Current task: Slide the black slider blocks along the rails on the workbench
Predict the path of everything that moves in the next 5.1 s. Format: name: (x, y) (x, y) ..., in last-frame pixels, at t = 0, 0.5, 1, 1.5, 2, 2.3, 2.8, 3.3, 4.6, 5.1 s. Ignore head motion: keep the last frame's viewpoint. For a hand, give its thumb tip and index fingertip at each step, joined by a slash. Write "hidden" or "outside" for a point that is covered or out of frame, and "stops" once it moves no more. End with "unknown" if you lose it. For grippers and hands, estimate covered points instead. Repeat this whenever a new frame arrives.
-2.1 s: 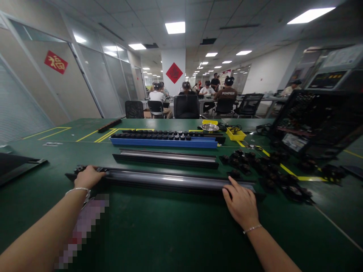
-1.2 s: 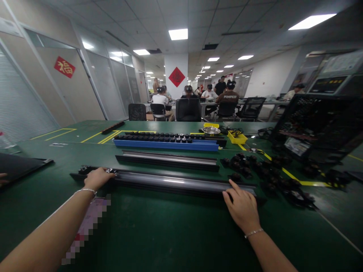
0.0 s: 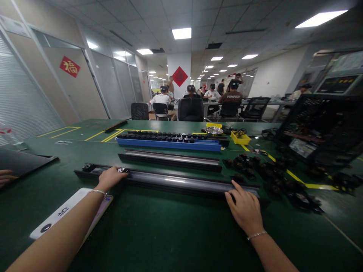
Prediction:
black slider block: (123, 171) (125, 171) (128, 171) (132, 172) (133, 172) (134, 173) (137, 173) (139, 173) (147, 174) (152, 175)
left hand: (127, 172)/(121, 172) (129, 173)/(124, 174) (132, 174)/(126, 174) (135, 174)/(128, 173) (137, 174)/(130, 173) (138, 174)/(131, 173) (140, 175)/(133, 173) (143, 175)/(136, 173) (150, 176)/(144, 174) (155, 177)/(149, 174)

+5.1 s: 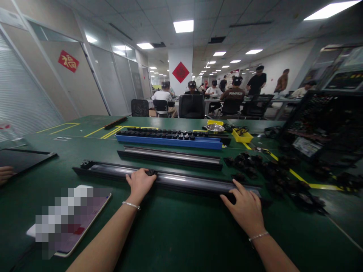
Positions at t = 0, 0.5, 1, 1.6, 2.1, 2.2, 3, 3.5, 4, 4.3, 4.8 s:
black slider block: (151, 172) (154, 173) (156, 173) (160, 174) (160, 174) (160, 174) (164, 175) (165, 176) (169, 176) (172, 177) (177, 178)
left hand: (154, 175)/(148, 171) (157, 175)/(151, 172) (159, 176)/(154, 173) (162, 176)/(156, 173) (162, 176)/(156, 173) (162, 176)/(156, 173) (168, 176)/(161, 174) (168, 179)/(162, 175) (169, 179)/(166, 176) (172, 180)/(168, 176) (176, 183)/(174, 177)

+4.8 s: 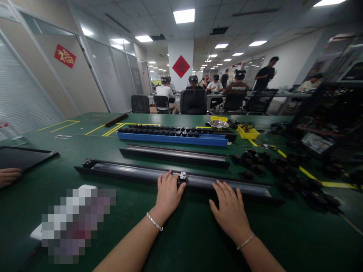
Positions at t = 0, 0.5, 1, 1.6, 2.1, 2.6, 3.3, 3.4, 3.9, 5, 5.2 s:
black slider block: (183, 177) (184, 178) (188, 178) (192, 179) (195, 179) (198, 179) (202, 180) (202, 180) (204, 181) (215, 183) (218, 182)
left hand: (183, 183)/(179, 176) (184, 186)/(181, 176) (186, 189)/(184, 176) (187, 190)/(187, 176) (188, 190)/(189, 177) (186, 189)/(189, 177) (186, 190)/(186, 174) stops
right hand: (212, 199)/(213, 185) (213, 199)/(212, 184) (212, 200)/(209, 185) (204, 198)/(197, 184) (204, 196)/(198, 185) (206, 196)/(200, 185) (210, 196)/(204, 186) (210, 196)/(205, 186) (213, 197)/(208, 187) (223, 195)/(218, 188) (223, 193)/(221, 190)

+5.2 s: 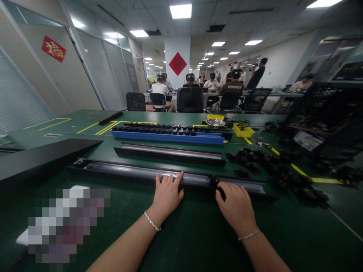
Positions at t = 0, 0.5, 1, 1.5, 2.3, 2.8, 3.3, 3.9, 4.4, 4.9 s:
black slider block: (214, 181) (217, 180) (222, 181) (225, 181) (235, 183) (239, 183) (245, 184) (251, 185) (256, 186) (260, 187)
right hand: (219, 190)/(217, 188) (215, 181)/(221, 182) (220, 182)/(223, 182) (222, 183)/(225, 185) (232, 184)/(236, 185) (236, 184)/(239, 186) (242, 184)/(246, 187) (246, 184)/(251, 187) (252, 184)/(255, 188) (254, 184)/(259, 189)

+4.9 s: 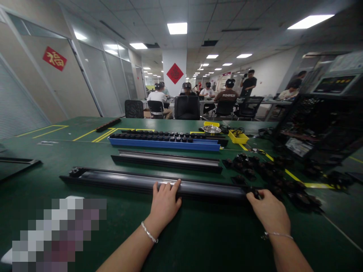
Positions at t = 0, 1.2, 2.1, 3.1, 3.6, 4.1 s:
black slider block: (256, 193) (263, 194) (267, 195) (272, 197) (274, 197) (278, 199)
right hand: (250, 191)/(254, 195) (256, 191)/(262, 196) (260, 192)/(267, 195) (264, 192)/(270, 195) (266, 192)/(273, 196) (269, 193)/(276, 196)

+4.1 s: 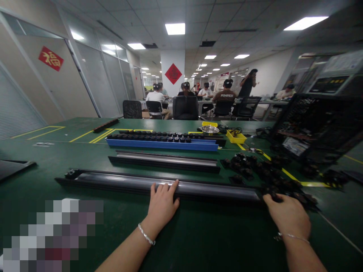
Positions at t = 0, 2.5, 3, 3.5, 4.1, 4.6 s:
black slider block: (70, 174) (75, 172) (80, 173) (87, 173) (95, 174) (102, 175)
left hand: (176, 198)/(177, 180) (83, 172)/(76, 175) (87, 173)/(81, 176) (94, 173)/(87, 178) (102, 175)/(95, 179) (107, 175)/(99, 179)
right hand: (267, 192)/(274, 196) (239, 191)/(235, 183) stops

